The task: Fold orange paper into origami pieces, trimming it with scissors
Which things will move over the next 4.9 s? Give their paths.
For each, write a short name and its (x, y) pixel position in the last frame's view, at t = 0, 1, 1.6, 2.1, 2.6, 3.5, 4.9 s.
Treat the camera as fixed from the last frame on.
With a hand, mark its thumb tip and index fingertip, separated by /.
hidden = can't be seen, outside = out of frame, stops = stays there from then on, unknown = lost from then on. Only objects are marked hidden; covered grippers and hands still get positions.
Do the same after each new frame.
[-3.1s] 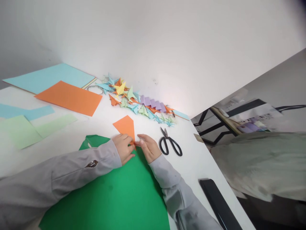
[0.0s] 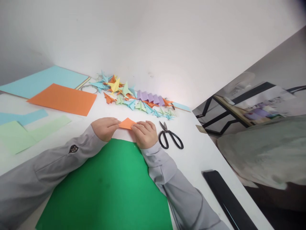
small folded orange paper: (128, 125) (135, 119) (124, 124) (125, 120) (134, 122) (135, 121) (127, 133)
left hand: (116, 127)/(120, 127) (105, 116)/(105, 118) (118, 117)/(118, 119) (115, 120)/(115, 119) (126, 135)/(127, 133) (129, 137)/(128, 136) (125, 130)/(127, 128)
right hand: (135, 129)/(130, 128) (146, 126)/(142, 124) (127, 136)/(125, 135) (133, 132)/(129, 131) (143, 124)/(144, 116) (143, 122)/(146, 115) (132, 133)/(131, 131)

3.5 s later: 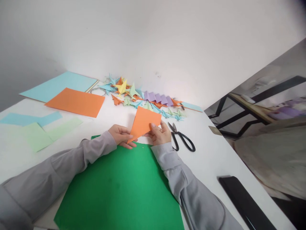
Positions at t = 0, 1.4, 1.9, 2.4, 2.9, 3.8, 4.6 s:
small folded orange paper: (144, 123) (136, 134) (136, 135) (136, 138) (136, 137) (136, 135) (133, 137)
left hand: (138, 139)/(137, 137) (134, 131)/(135, 129) (135, 135)/(137, 130) (134, 133)/(136, 129) (133, 134)/(136, 129) (130, 131)/(135, 126) (129, 130)/(133, 127)
right hand: (151, 123)/(155, 116) (141, 134)/(140, 132) (139, 136)/(138, 136) (141, 135)/(139, 132) (142, 134)/(141, 131) (145, 133)/(144, 132) (146, 134)/(142, 128)

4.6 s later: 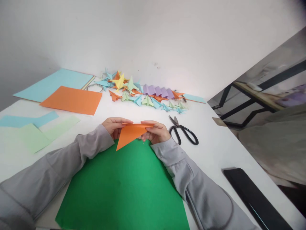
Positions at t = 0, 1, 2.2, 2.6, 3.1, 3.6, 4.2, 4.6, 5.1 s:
small folded orange paper: (132, 133) (132, 131) (133, 142) (129, 121) (137, 123) (136, 128) (136, 124) (138, 129) (144, 130)
left hand: (128, 127)/(131, 123) (132, 127)/(128, 124) (136, 133)/(135, 134) (122, 116)/(120, 116) (132, 125)/(130, 119) (133, 127)/(127, 124) (132, 122)/(125, 122) (135, 129)/(128, 126) (136, 135)/(138, 131)
right hand: (145, 129)/(141, 123) (152, 122)/(143, 118) (139, 131)/(138, 132) (138, 132)/(136, 125) (137, 128)/(137, 126) (135, 129)/(136, 127) (142, 125)/(136, 130) (135, 129)/(135, 130) (144, 131)/(142, 127)

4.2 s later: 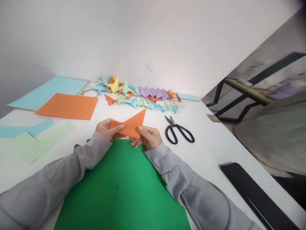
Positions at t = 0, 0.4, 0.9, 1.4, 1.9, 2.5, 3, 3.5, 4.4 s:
small folded orange paper: (131, 127) (134, 131) (140, 132) (139, 134) (138, 137) (138, 137) (141, 134) (139, 132) (137, 137)
left hand: (128, 125)/(121, 125) (131, 132)/(124, 130) (132, 138)/(134, 134) (132, 138)/(135, 135) (132, 143)/(140, 137) (132, 144)/(139, 139) (131, 142)/(138, 138) (133, 134)/(131, 130) (132, 141)/(133, 137)
right hand: (138, 127)/(133, 133) (131, 132)/(132, 133) (140, 134)/(138, 129) (139, 137)/(138, 133) (140, 138)/(139, 134) (139, 139)/(138, 136) (137, 139)/(137, 136) (136, 134)/(139, 127) (138, 139)/(138, 134)

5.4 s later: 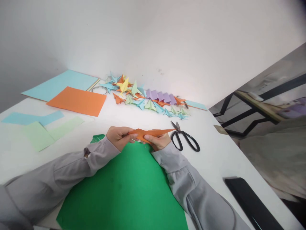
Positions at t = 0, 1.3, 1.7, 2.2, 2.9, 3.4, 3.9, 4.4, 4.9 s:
left hand: (139, 135)/(140, 135) (136, 139)/(139, 139) (138, 139)/(136, 140) (138, 139)/(136, 141) (139, 141)/(137, 141) (138, 141)/(139, 144) (139, 143)/(140, 144) (141, 145)/(137, 140) (141, 140)/(137, 140)

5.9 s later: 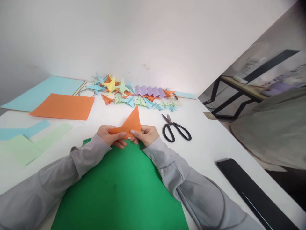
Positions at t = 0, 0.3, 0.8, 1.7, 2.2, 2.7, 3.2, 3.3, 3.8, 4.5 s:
small folded orange paper: (131, 126) (130, 126) (130, 126) (130, 126) (124, 139) (123, 136) (121, 128) (119, 130) (119, 132) (122, 132)
left hand: (130, 134)/(126, 135) (130, 133)/(127, 135) (132, 138)/(126, 134) (133, 138)/(126, 135) (126, 131)/(120, 133) (128, 140)/(128, 134) (129, 140)/(128, 133) (128, 139)/(127, 133) (126, 137)/(124, 136) (131, 145)/(129, 140)
right hand: (129, 131)/(131, 135) (129, 130)/(131, 135) (128, 130)/(132, 137) (126, 137)/(129, 137) (123, 150)/(126, 148) (123, 148)/(127, 147) (124, 137)/(128, 138) (123, 139)/(125, 139) (124, 138)/(124, 140) (123, 138)/(130, 142)

